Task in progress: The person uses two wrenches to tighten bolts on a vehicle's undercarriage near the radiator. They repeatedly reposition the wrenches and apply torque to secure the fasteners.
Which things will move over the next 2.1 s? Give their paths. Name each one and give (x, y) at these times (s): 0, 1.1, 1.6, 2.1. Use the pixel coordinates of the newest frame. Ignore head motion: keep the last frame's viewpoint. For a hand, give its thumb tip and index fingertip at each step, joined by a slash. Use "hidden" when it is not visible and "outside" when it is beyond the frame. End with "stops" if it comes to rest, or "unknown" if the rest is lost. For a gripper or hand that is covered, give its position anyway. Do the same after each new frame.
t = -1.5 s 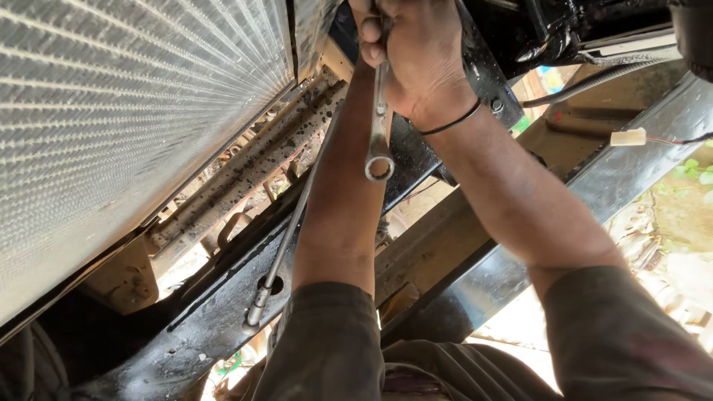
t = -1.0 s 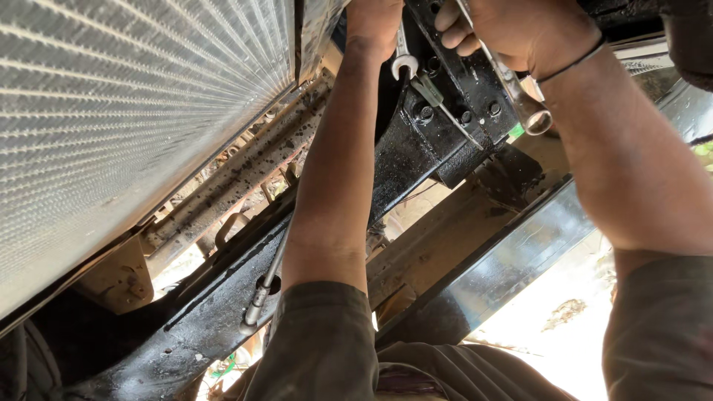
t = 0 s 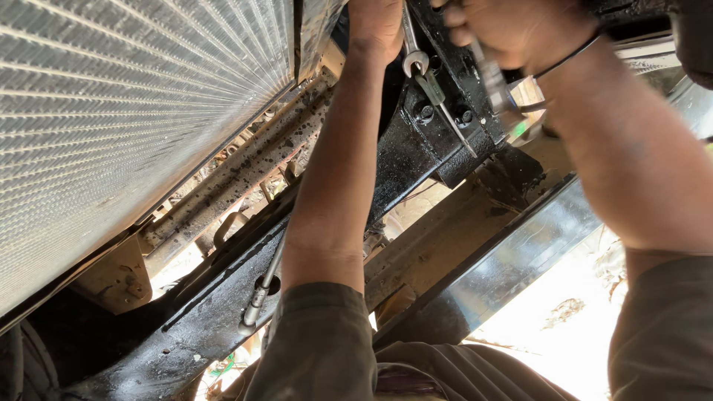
long silver ring wrench: (483, 60) hidden hidden (470, 70)
left hand: outside/(400, 14) outside/(395, 0) outside outside

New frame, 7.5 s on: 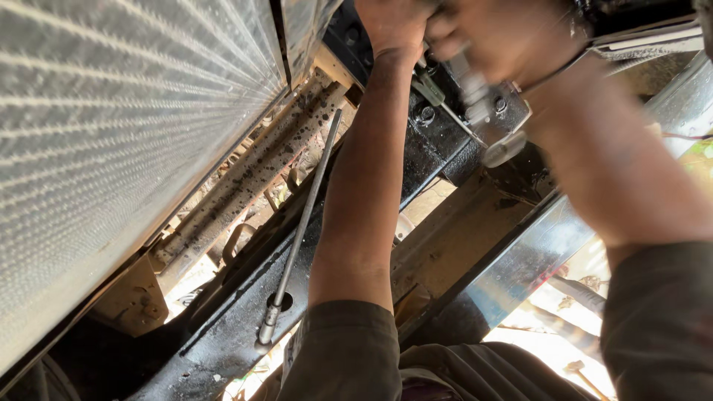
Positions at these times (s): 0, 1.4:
long silver ring wrench: (468, 78) (499, 61)
right hand: outside/(430, 1) outside/(449, 14)

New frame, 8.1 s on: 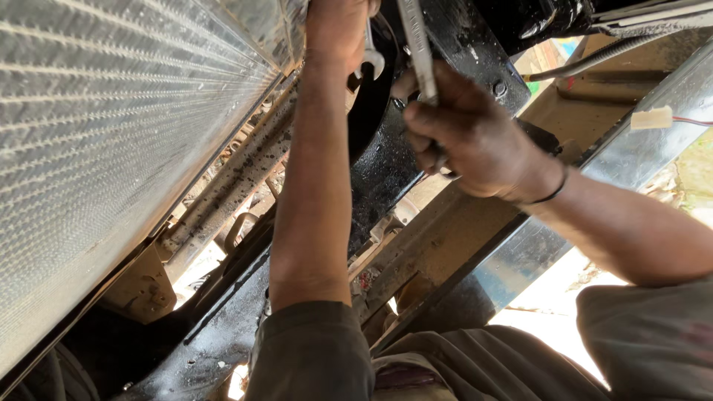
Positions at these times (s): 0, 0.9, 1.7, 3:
long silver ring wrench: (421, 61) (370, 73) (367, 76) (487, 28)
silver open-end wrench: (369, 40) (406, 53) hidden (391, 29)
right hand: (417, 103)/(402, 99) (346, 121)/(350, 107) (337, 124)/(335, 99) (492, 29)/(459, 56)

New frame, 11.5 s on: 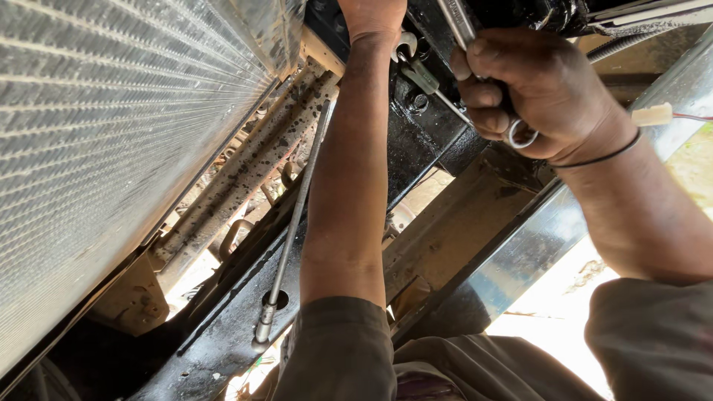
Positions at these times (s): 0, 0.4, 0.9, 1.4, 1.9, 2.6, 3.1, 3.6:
long silver ring wrench: (465, 36) (385, 62) (448, 38) (424, 48) (491, 19) (450, 48) (367, 71) (357, 71)
silver open-end wrench: hidden hidden hidden hidden (397, 35) (384, 44) (394, 56) (382, 43)
right hand: (471, 83)/(473, 97) (385, 122)/(382, 133) (471, 62)/(466, 86) (436, 91)/(441, 105) (507, 39)/(527, 70) (466, 65)/(456, 103) (341, 90)/(352, 122) (335, 96)/(344, 117)

